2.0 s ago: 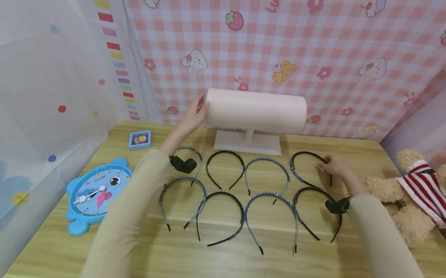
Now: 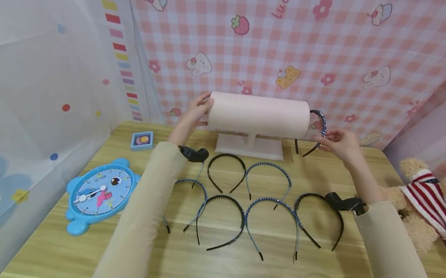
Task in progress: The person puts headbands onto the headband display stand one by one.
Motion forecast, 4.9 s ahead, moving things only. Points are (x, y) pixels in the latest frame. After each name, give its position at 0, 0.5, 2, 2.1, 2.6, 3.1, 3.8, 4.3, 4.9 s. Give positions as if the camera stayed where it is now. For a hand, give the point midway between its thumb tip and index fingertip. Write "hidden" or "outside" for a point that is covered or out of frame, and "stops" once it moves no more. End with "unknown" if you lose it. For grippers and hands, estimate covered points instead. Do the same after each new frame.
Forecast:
black headband with blue rhinestones: (318, 128) (310, 117) (303, 115) (303, 115) (299, 117) (289, 117) (272, 115) (259, 114) (237, 111)
right hand: (313, 137) (301, 128) (298, 112) (296, 113) (290, 117) (280, 117) (265, 115) (254, 114) (234, 111)

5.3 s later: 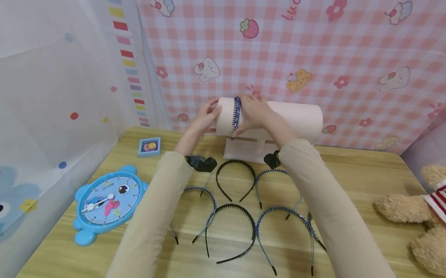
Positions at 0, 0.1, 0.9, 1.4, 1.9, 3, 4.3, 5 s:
black headband with blue rhinestones: (236, 115) (234, 115) (227, 116) stops
light blue beaded headband: (275, 186) (275, 186) (275, 186) (275, 186) (275, 186) (279, 189) (310, 167) (326, 165)
right hand: (233, 116) (231, 115) (229, 114) (281, 109) (310, 165) (299, 187) (314, 161) (324, 179)

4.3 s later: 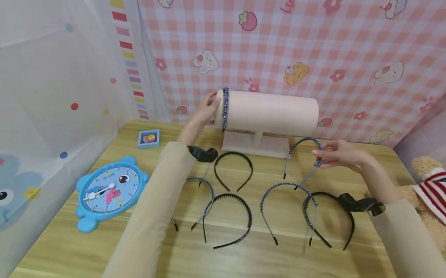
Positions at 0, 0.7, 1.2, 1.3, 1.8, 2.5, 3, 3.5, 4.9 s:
light blue beaded headband: (305, 157) (319, 154) (325, 144) (323, 137) (320, 122) (312, 119) (309, 120) (312, 117) (280, 113)
right hand: (309, 154) (319, 170) (316, 160) (312, 154) (303, 140) (300, 135) (310, 125) (299, 116) (272, 114)

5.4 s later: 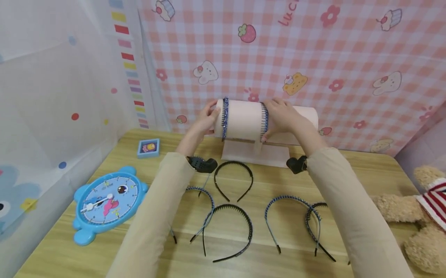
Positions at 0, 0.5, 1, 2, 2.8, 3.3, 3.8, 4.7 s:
light blue beaded headband: (265, 121) (264, 120) (261, 121) (238, 117) stops
black toothed headband: (233, 178) (233, 178) (233, 178) (233, 178) (233, 178) (233, 178) (233, 176) (282, 167)
right hand: (259, 122) (257, 118) (253, 118) (232, 116) (255, 130) (247, 166) (246, 166) (295, 164)

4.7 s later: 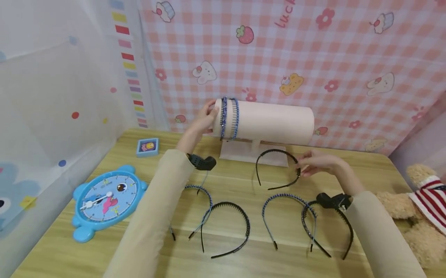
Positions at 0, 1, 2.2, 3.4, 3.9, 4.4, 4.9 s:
black toothed headband: (279, 165) (316, 130) (307, 124) (309, 126) (309, 126) (306, 126) (299, 125)
right hand: (292, 163) (312, 129) (301, 119) (302, 122) (301, 123) (296, 124) (291, 123)

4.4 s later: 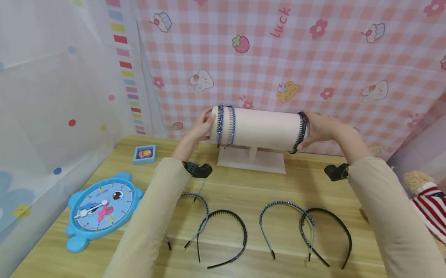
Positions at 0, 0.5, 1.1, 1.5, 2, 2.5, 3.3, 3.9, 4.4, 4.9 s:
black toothed headband: (302, 132) (295, 131) (281, 129) (266, 126) (263, 127) (265, 127) (256, 127) (256, 127) (254, 127) (246, 126)
right hand: (292, 130) (287, 130) (275, 127) (264, 122) (262, 121) (263, 123) (253, 123) (252, 121) (250, 120) (242, 120)

